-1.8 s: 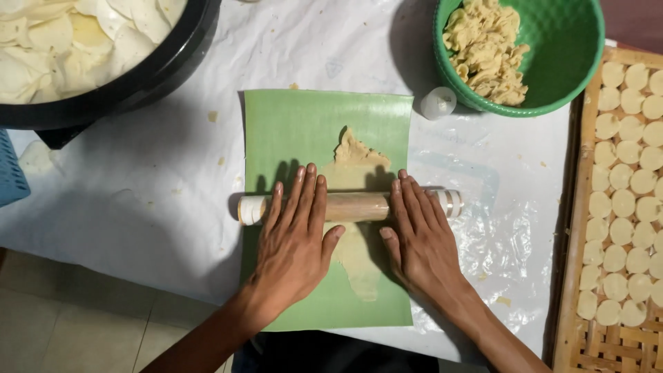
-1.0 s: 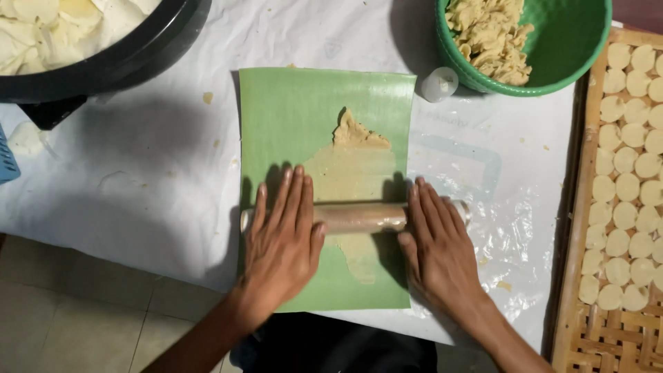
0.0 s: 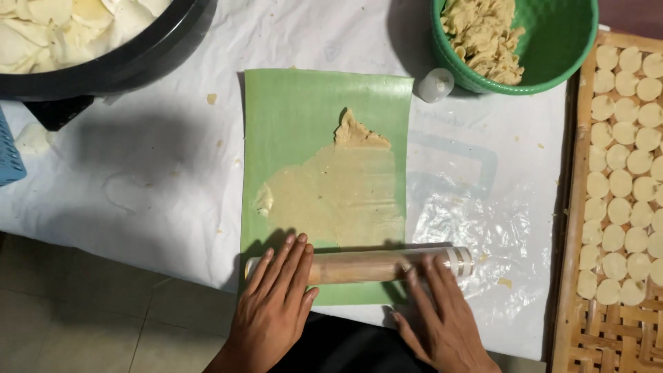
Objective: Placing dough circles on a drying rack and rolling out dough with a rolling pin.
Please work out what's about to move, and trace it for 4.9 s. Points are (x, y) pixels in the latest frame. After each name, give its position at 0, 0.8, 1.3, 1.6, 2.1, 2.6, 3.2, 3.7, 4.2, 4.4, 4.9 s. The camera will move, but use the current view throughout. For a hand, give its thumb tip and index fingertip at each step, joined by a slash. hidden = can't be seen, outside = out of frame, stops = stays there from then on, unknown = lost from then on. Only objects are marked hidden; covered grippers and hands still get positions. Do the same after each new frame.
plastic-wrapped wooden rolling pin: (359, 266) (352, 191) (351, 155) (344, 183) (350, 166) (346, 193) (350, 161) (354, 171) (378, 135) (382, 164) (393, 180)
green rectangular mat: (325, 188) (325, 188) (325, 188) (325, 188) (325, 188) (325, 188) (325, 188) (325, 188) (396, 207) (384, 214) (392, 224)
thin rolled dough sheet: (340, 197) (340, 197) (340, 197) (340, 197) (340, 197) (340, 197) (340, 197) (340, 197) (414, 201) (405, 209) (403, 207)
left hand: (319, 290)/(309, 247) (297, 214)/(315, 168) (333, 136)/(315, 96) (335, 182)/(320, 137) (335, 142)/(324, 102) (339, 196)/(324, 153) (349, 167)/(328, 122) (341, 186)/(332, 153) (341, 174)/(329, 131) (363, 189)/(353, 149) (397, 202)/(378, 156)
right hand: (391, 322)/(405, 275) (388, 217)/(407, 170) (390, 130)/(394, 88) (385, 161)/(394, 117) (379, 116)/(394, 117) (381, 182)/(399, 137) (382, 135)/(399, 94) (411, 292)/(437, 294) (516, 218)/(513, 208) (495, 210)/(499, 199) (417, 143)/(421, 135)

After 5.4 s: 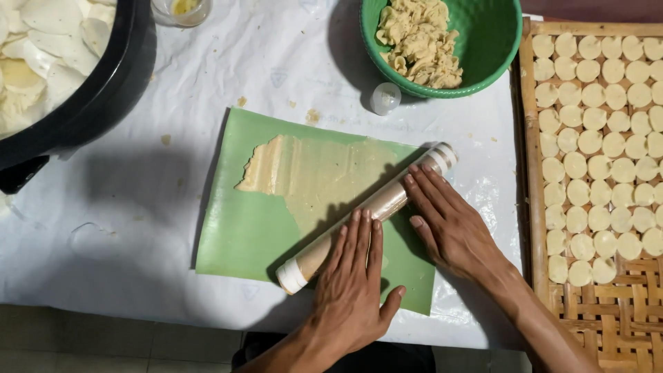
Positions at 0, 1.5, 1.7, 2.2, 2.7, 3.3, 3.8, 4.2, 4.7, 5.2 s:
plastic-wrapped wooden rolling pin: (369, 214) (276, 204) (274, 202) (270, 197) (298, 163) (406, 177) (402, 164) (395, 155) (393, 153) (402, 181)
green rectangular mat: (321, 209) (321, 209) (321, 209) (321, 209) (338, 214) (346, 227) (329, 204) stops
thin rolled dough sheet: (331, 189) (331, 189) (331, 189) (331, 189) (353, 200) (365, 216) (364, 181) stops
small dough lump: hidden (434, 34) (455, 66) (432, 177) (435, 205) stops
left hand: (400, 283)/(373, 220) (283, 252)/(270, 227) (281, 253)/(269, 225) (277, 249)/(267, 221) (290, 250)/(269, 203) (354, 185)/(384, 151) (384, 172)/(385, 149) (381, 135)/(366, 126) (388, 141)/(367, 104) (379, 136)/(350, 107)
right hand: (409, 219)/(406, 176) (420, 51)/(421, 44) (450, 83)/(452, 65) (428, 211)/(427, 179) (431, 219)/(467, 182) (426, 222)/(456, 204) (441, 204)/(451, 195) (445, 115)/(468, 115) (443, 121)/(477, 87) (443, 169)/(475, 132)

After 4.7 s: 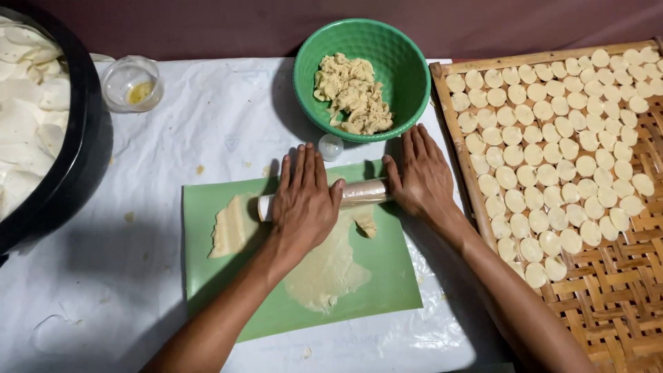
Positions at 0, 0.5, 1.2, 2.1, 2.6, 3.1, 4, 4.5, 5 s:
plastic-wrapped wooden rolling pin: (349, 195) (362, 218) (367, 232) (369, 245) (373, 255) (374, 243) (336, 210) (341, 217) (341, 218)
left hand: (342, 185)/(318, 156) (333, 182)/(304, 161) (337, 222)/(312, 188) (342, 223)/(306, 186) (352, 246)/(316, 207) (353, 227)/(314, 189) (310, 231)/(298, 204) (323, 196)/(300, 200) (319, 195)/(299, 201)
right hand: (386, 161)/(408, 129) (395, 201)/(414, 166) (383, 220)/(407, 176) (383, 215)/(408, 170) (391, 247)/(413, 201) (396, 231)/(416, 188) (405, 196)/(400, 184) (381, 101)/(385, 94) (378, 95)/(383, 89)

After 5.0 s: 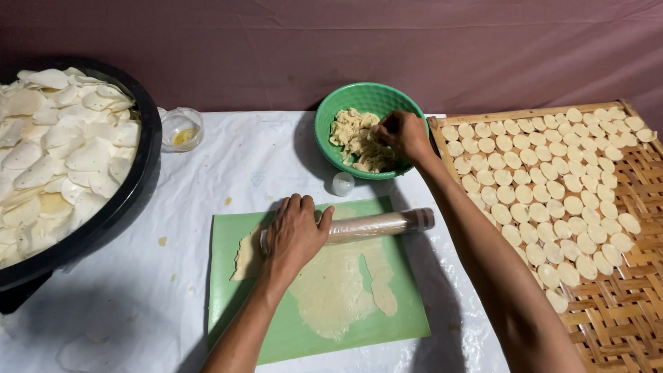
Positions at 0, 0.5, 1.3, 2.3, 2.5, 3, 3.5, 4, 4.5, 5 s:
plastic-wrapped wooden rolling pin: (348, 230) (348, 227) (349, 226) (348, 253) (349, 239) (351, 242) (352, 233) (355, 231) (354, 228) (357, 240)
small pinch of dough: (377, 130) (381, 147) (369, 238) hidden hidden hidden hidden hidden hidden hidden
small pinch of dough: hidden hidden hidden hidden hidden hidden hidden (387, 151) (363, 227) (362, 256)
left hand: (329, 210)/(311, 216) (328, 208)/(310, 216) (331, 206)/(311, 213) (336, 276)/(327, 240) (338, 240)/(321, 213) (346, 249)/(324, 214) (346, 209)/(320, 183) (347, 208)/(322, 181) (345, 205)/(323, 181) (349, 234)/(332, 206)
right hand: (378, 130)/(382, 126) (391, 152)/(390, 154) (370, 253)/(371, 250) (372, 240)/(384, 202) (370, 211)/(386, 178) (377, 224)/(391, 188) (387, 157)/(387, 145) (395, 161)/(389, 158) (375, 241)/(372, 221) (375, 288)/(369, 263)

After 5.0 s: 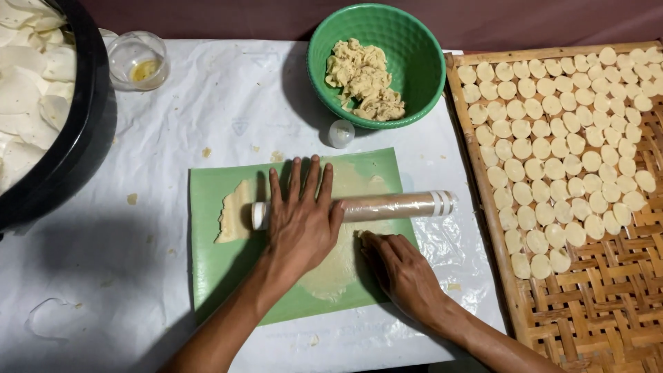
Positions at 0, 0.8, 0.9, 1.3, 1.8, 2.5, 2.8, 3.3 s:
plastic-wrapped wooden rolling pin: (354, 209) (352, 236) (353, 246) (357, 235) (360, 245) (357, 214) (361, 253) (367, 256)
small pinch of dough: (359, 236) (364, 259) (364, 259) (364, 259) (364, 259) (364, 259) (364, 259) hidden
left hand: (345, 203)/(326, 167) (328, 209)/(311, 179) (325, 235)/(314, 197) (328, 219)/(313, 180) (337, 241)/(320, 199) (332, 181)/(305, 148) (345, 253)/(318, 212) (347, 246)/(318, 201)
right hand: (371, 261)/(366, 235) (375, 207)/(384, 167) (377, 229)/(384, 185) (376, 217)/(391, 171) (377, 204)/(386, 166) (377, 152)/(387, 134) (375, 227)/(387, 184) (378, 257)/(397, 206)

